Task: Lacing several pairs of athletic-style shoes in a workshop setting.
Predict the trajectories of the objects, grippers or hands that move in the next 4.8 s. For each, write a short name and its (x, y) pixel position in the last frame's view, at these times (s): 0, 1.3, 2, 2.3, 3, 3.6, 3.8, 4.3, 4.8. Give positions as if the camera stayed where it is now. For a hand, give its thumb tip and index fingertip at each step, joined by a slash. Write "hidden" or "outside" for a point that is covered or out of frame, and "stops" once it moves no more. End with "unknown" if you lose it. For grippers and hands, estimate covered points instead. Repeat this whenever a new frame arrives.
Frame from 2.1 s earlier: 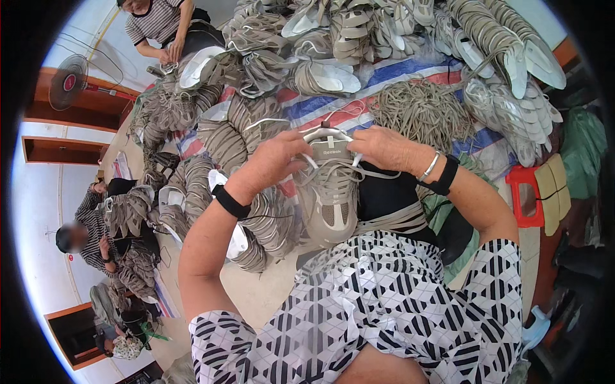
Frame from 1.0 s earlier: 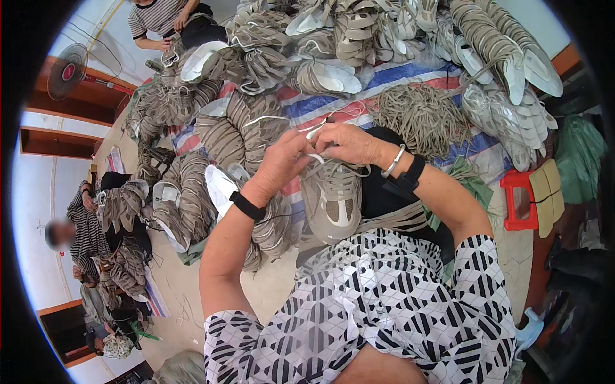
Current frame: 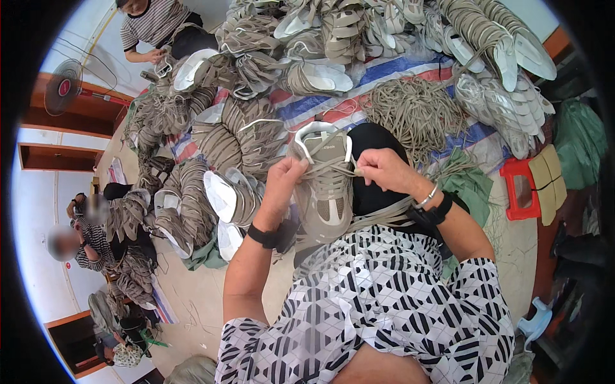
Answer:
beige sneaker upper with white collar: (325, 184) (302, 200) (315, 182) (464, 143) hidden hidden hidden hidden hidden
beige sneaker upper with white collar: hidden (250, 214) (244, 223) (257, 206) (315, 181) (317, 183) (318, 180) (324, 175) (327, 174)
left hand: (304, 161)/(301, 175) (237, 181)/(254, 167) (220, 216)/(229, 195) (225, 206)/(232, 198) (261, 161)/(263, 153) (305, 162)/(286, 150) (302, 159)/(271, 143) (342, 210)/(305, 173) (352, 225)/(341, 185)
right hand: (360, 171)/(363, 174) (343, 197)/(341, 193) (320, 137)/(310, 126) (418, 94)/(401, 86) (313, 124)/(316, 120) (323, 141)/(321, 127) (331, 133)/(324, 124) (353, 166)/(343, 139) (330, 159)/(315, 115)

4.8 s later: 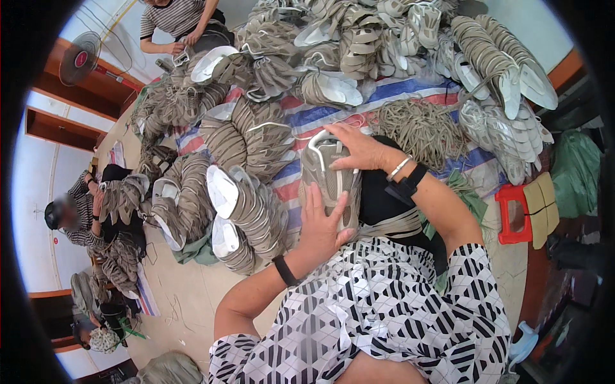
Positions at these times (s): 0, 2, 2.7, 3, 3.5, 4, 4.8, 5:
flat beige shoelace: hidden hidden (339, 204) (344, 221) (357, 214) (346, 204) (380, 207) (343, 200)
left hand: (349, 233)/(344, 194) (373, 250)/(379, 228) (290, 233)/(295, 237) (356, 235)/(348, 235) (345, 214)/(341, 215) (357, 225)/(360, 222) (322, 175)/(313, 147) (317, 163)/(317, 148)
right hand: (336, 167)/(327, 125) (378, 235)/(381, 237) (470, 161)/(473, 149) (344, 222)/(335, 220) (355, 215)/(347, 214) (344, 146)/(346, 153) (348, 155)/(345, 155) (353, 185)/(356, 183)

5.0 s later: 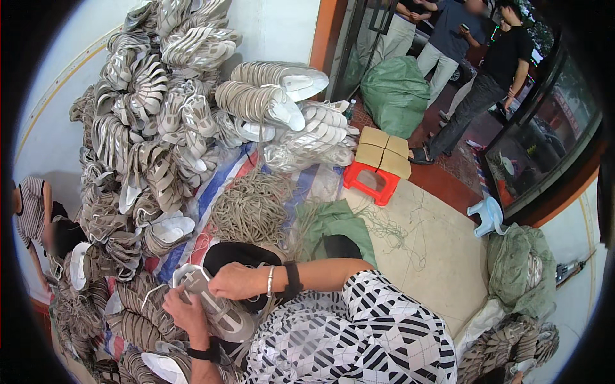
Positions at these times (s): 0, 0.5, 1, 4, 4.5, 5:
flat beige shoelace: (223, 309) (225, 321) (228, 309) (228, 304) (233, 304) (244, 305)
left hand: (190, 298)/(181, 289) (192, 304)/(182, 293) (215, 313)/(189, 301) (148, 340)/(147, 331) (224, 301)/(221, 302) (230, 299)/(228, 300)
right hand: (219, 295)/(220, 292) (224, 315)/(224, 312) (232, 302)/(234, 301) (256, 252)/(253, 250) (235, 300)/(239, 299) (241, 297)/(244, 297)

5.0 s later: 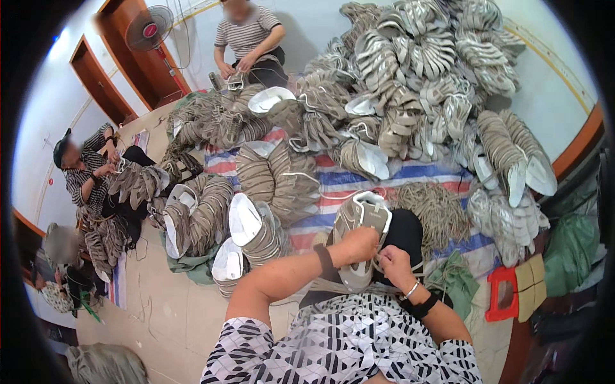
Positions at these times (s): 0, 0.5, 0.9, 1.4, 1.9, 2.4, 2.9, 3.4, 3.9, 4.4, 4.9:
flat beige shoelace: (376, 263) (377, 263) (376, 264) (375, 253) (373, 256) (373, 255) (379, 257) (371, 254) (378, 249) (376, 248) (363, 248)
left hand: (374, 249)/(371, 247) (375, 253)/(372, 249) (374, 256)/(374, 252) (370, 224)/(372, 226) (373, 246)/(373, 244) (384, 215)/(377, 214) (347, 232)/(351, 224) (340, 236)/(343, 233) (353, 247)/(348, 251) (353, 248)/(348, 254) (356, 246)/(352, 246)
right hand: (381, 257)/(382, 259) (381, 253)/(381, 254) (379, 254)/(380, 260) (378, 251)/(384, 242) (382, 251)/(382, 247) (388, 220)/(385, 213) (518, 232)/(514, 234) (391, 247)/(388, 246) (507, 219)/(505, 229) (412, 224)/(407, 227) (368, 236)/(363, 241)

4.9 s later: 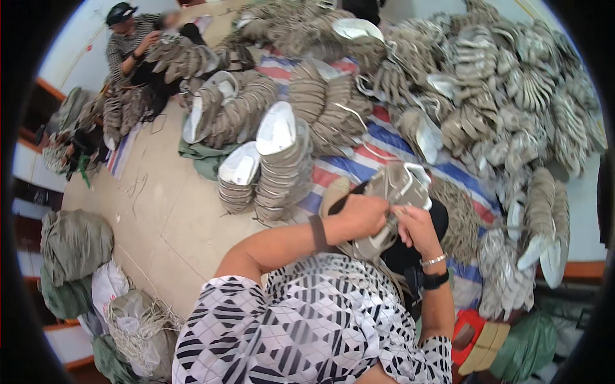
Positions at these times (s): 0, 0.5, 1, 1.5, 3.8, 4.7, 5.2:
beige sneaker upper with white collar: (389, 206) (386, 208) (385, 213) (385, 213) (397, 221) (396, 215) (398, 215)
flat beige shoelace: (388, 221) (385, 215) (383, 221) (381, 225) (406, 243) (402, 227) (403, 229)
left hand: (382, 215)/(377, 213) (379, 213)/(376, 206) (378, 213)/(386, 206) (382, 220)/(388, 212) (451, 230)/(438, 236) (390, 213)/(388, 207) (384, 223)/(393, 224)
right hand: (400, 212)/(391, 214) (390, 211)/(393, 214) (397, 220)/(396, 210) (398, 211)/(396, 212) (456, 239)/(455, 216) (415, 241)/(410, 244) (412, 248)/(406, 248)

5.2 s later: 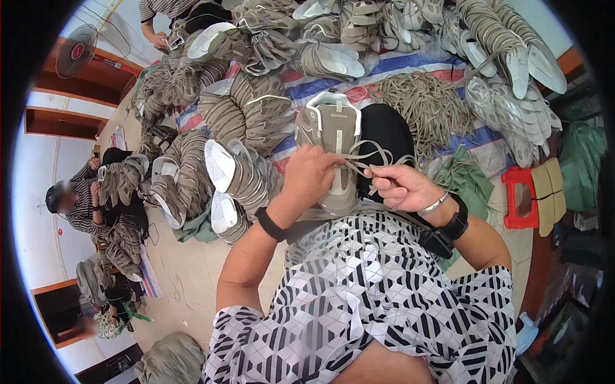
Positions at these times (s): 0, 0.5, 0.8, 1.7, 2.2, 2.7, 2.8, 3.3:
flat beige shoelace: (352, 159) (350, 141) (334, 127) (342, 136) (358, 152) (353, 150) (351, 149) (364, 142)
left hand: (330, 169)/(340, 163) (342, 177)/(338, 171) (340, 179)/(328, 160) (330, 150)/(333, 144) (340, 165)/(337, 161) (330, 155)/(335, 151) (333, 155)/(337, 151) (341, 175)/(341, 168)
right hand: (375, 167)/(369, 173) (383, 97)/(390, 111) (345, 49)/(349, 62) (350, 64)/(371, 66) (386, 141)/(391, 141) (355, 169)/(353, 163) (355, 167)/(354, 163) (386, 92)/(384, 110)

